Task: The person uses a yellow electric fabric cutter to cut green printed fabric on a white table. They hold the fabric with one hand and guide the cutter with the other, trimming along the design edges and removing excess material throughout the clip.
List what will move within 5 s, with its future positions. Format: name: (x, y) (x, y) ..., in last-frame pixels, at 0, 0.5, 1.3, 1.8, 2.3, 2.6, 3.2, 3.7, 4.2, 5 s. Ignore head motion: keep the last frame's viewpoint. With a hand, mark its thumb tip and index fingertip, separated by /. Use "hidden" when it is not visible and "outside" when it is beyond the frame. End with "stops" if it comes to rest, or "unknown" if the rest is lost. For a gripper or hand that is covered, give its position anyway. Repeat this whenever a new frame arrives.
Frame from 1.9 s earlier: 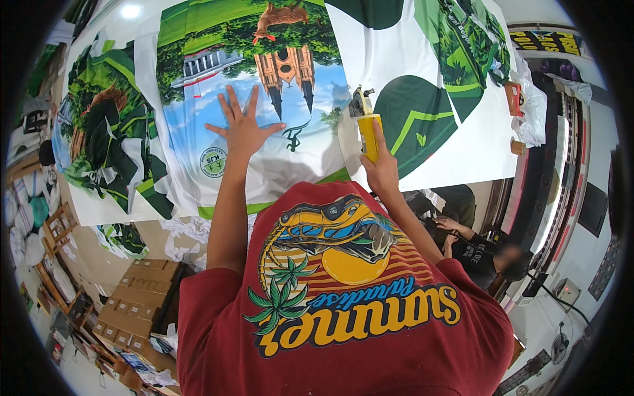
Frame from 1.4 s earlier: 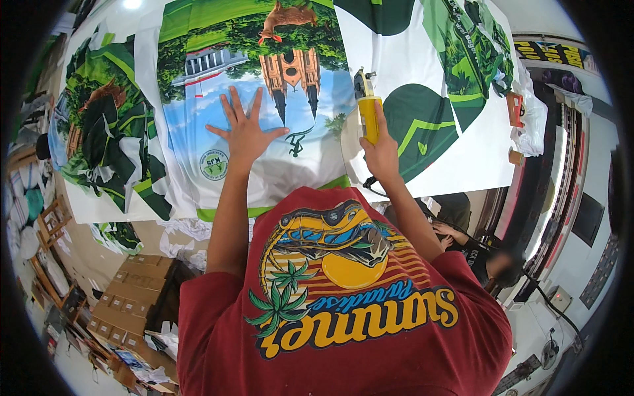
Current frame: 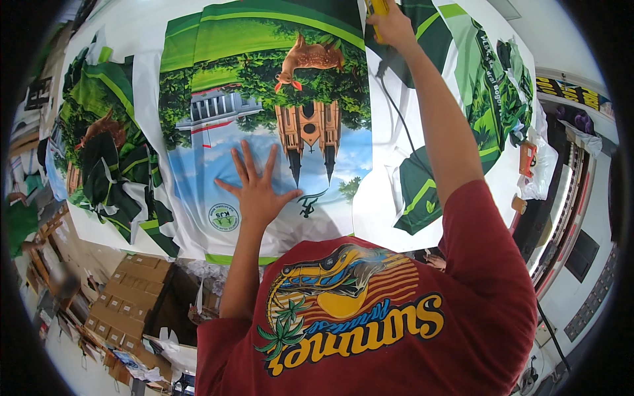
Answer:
yellow electric fabric cutter: (378, 10) (464, 61) (468, 158) (480, 156) (346, 226) (398, 250) (368, 267) (368, 265) (378, 234) (402, 130)
fabric panel with deer, cathedral and blue sky print: (267, 129) (271, 122) (282, 40) (275, 84) (268, 93) (282, 129) (280, 146) (280, 147) (280, 148) hidden
green fabric panel with RUN lettering: (485, 84) (481, 90) (500, 115) (501, 123) stops
white fabric with two dark green sleeve prints: (421, 124) (423, 123) (438, 144) (458, 142) (464, 149) stops
left hand: (301, 192)/(274, 146) (288, 112)/(239, 90) (244, 87)/(247, 48) (271, 170)/(242, 138) (221, 159)/(198, 134) (243, 213)/(217, 181) (248, 214)/(230, 190) unknown
right hand: (375, 21)/outside (461, 75)/(460, 63) (458, 177)/(463, 160) (462, 177)/(476, 168) (348, 255)/(364, 234) (383, 273)/(399, 261) (355, 289)/(376, 268) (357, 284)/(380, 265) (368, 257)/(392, 234) (391, 161)/(418, 126)

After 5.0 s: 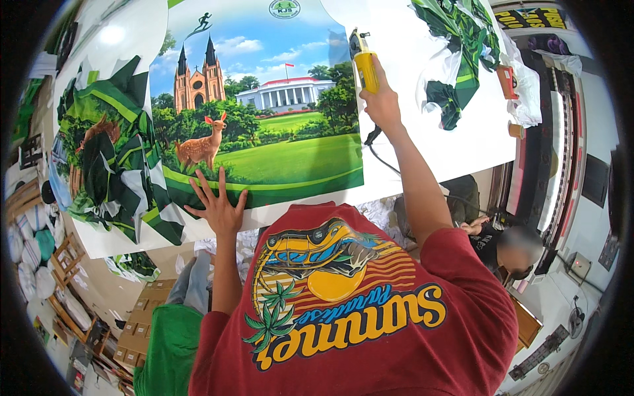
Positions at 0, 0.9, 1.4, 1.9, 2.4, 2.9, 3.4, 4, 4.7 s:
yellow electric fabric cutter: (364, 63) outside (384, 171) (349, 154) (346, 138) (331, 114) (332, 80) (351, 52) (385, 167)
fabric panel with deer, cathedral and blue sky print: hidden (252, 97) (240, 114) (237, 125) (237, 126) (237, 125) (243, 121) (240, 122) (223, 138)
right hand: (363, 94)/(377, 57) outside (384, 196)/(395, 160) (353, 188)/(362, 148) (350, 173)/(357, 131) (325, 147)/(346, 108) (314, 107)/(350, 77) (333, 66)/(370, 48) (371, 186)/(399, 162)

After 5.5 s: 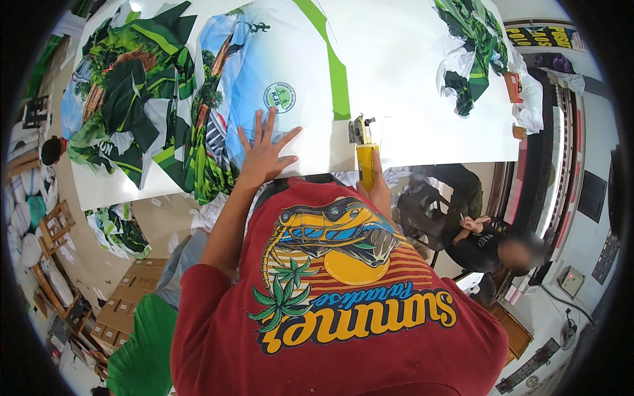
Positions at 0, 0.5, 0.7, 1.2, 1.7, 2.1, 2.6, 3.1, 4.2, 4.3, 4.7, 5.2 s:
yellow electric fabric cutter: (365, 154) (362, 131) (361, 119) (358, 85) (353, 46) (343, 24) (326, 2) outside (412, 172) (419, 183) (444, 182) (472, 164)
fabric panel with deer, cathedral and blue sky print: (263, 94) (264, 93) (263, 93) (262, 94) (262, 89) (263, 87) (261, 89) (253, 78) (125, 78) stops
left hand: (296, 160)/(300, 130) (297, 160)/(301, 130) (297, 161)/(301, 131) (297, 162)/(301, 131) (296, 163)/(301, 133) (295, 159)/(301, 134) (292, 158)/(302, 133) (288, 144)/(282, 118) (312, 59)/(308, 43) (328, 40)/(322, 21) (357, 119)/(359, 92) (438, 102)/(441, 88)
right hand: (359, 184)/(378, 150) (358, 162)/(377, 126) (359, 151)/(378, 114) (360, 118)/(375, 81) (362, 81)/(369, 44) (357, 57)/(357, 23) (343, 31)/outside (325, 2)/outside (396, 193)/(419, 169) (401, 200)/(422, 181) (426, 192)/(437, 183) (455, 167)/(461, 163)

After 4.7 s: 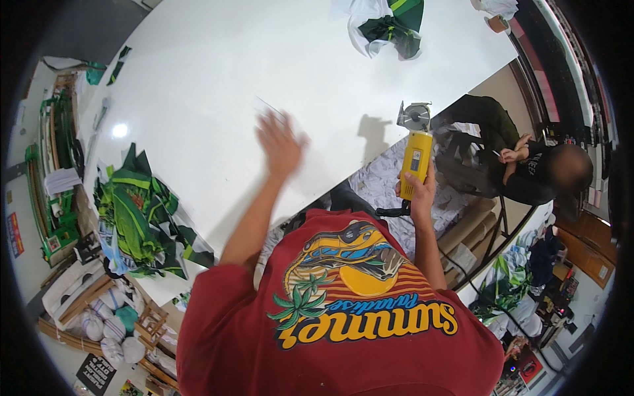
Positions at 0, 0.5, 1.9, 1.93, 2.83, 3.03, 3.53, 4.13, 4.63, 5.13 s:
yellow electric fabric cutter: (417, 151) (448, 105) (417, 84) (417, 84) (417, 84) (417, 84) (417, 84) (411, 80) (372, 65) (331, 155)
green fabric panel with RUN lettering: (406, 10) (406, 10) (277, 71) (273, 77) outside (266, 3) (295, 16) (301, 23) stops
white fabric with two dark green sleeve prints: (378, 30) (379, 22) (193, 153) (193, 154) (72, 162) (135, 122) (175, 97) (181, 94) (187, 103) (187, 122)
left hand: (306, 139)/(289, 116) (371, 64)/(364, 46) (202, 238)/(202, 237) (197, 241)/(198, 241) (73, 291)/(62, 282) (135, 269)/(123, 248) (201, 206)/(191, 187) unknown
right hand: (405, 173)/(421, 151) (433, 120)/(443, 108) (358, 99)/(358, 94) (364, 99)/(365, 98) unknown

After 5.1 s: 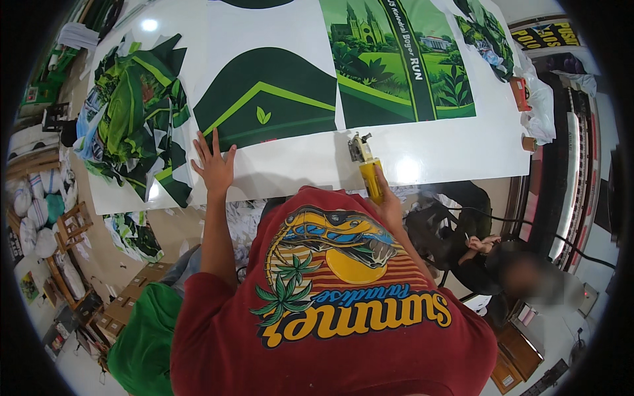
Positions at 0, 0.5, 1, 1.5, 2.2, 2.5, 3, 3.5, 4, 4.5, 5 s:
yellow electric fabric cutter: (369, 172) (362, 161) (359, 147) (352, 103) (335, 28) (331, 7) (360, 53) (421, 147) (340, 141) (322, 103) (320, 93)
green fabric panel with RUN lettering: (401, 54) (401, 54) (401, 54) (401, 54) (401, 54) (401, 54) (401, 54) (393, 71) stops
white fabric with two dark green sleeve prints: (265, 59) (260, 67) (258, 68) (254, 62) (252, 52) (252, 48) (254, 48) (267, 121) (259, 123) (247, 124) (243, 121)
right hand: (367, 200)/(379, 165) (358, 192)/(374, 157) (358, 177)/(373, 142) (354, 133)/(368, 96) (340, 57)/(350, 22) (334, 31)/(343, 1) (359, 77)/(369, 74) (413, 170)/(420, 155) (340, 172)/(352, 134) (322, 133)/(340, 96) (316, 125)/(341, 90)

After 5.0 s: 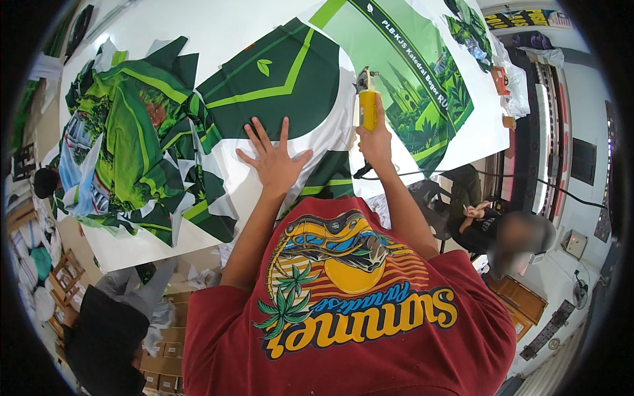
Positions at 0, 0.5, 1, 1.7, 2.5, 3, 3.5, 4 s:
yellow electric fabric cutter: (368, 101) (371, 85) (369, 67) (343, 36) (411, 48) (451, 98) (412, 144) (411, 203)
green fabric panel with RUN lettering: (404, 74) (404, 74) (404, 74) (404, 74) (404, 74) (348, 39) (325, 44) (322, 86)
white fabric with two dark green sleeve prints: (292, 134) (294, 133) (295, 131) (294, 126) (209, 160) stops
left hand: (308, 153)/(286, 119) (309, 153)/(287, 119) (307, 153)/(283, 120) (308, 154)/(281, 120) (266, 85)/(242, 70) (268, 20)/(264, 1) (280, 124)/(265, 100) (269, 171)/(251, 155)
right hand: (361, 131)/(381, 97) (371, 113)/(382, 76) (377, 94)/(376, 58) (362, 62)/(348, 26) (412, 66)/(409, 51) (448, 112)/(451, 99) (413, 171)/(424, 145) (405, 226)/(421, 206)

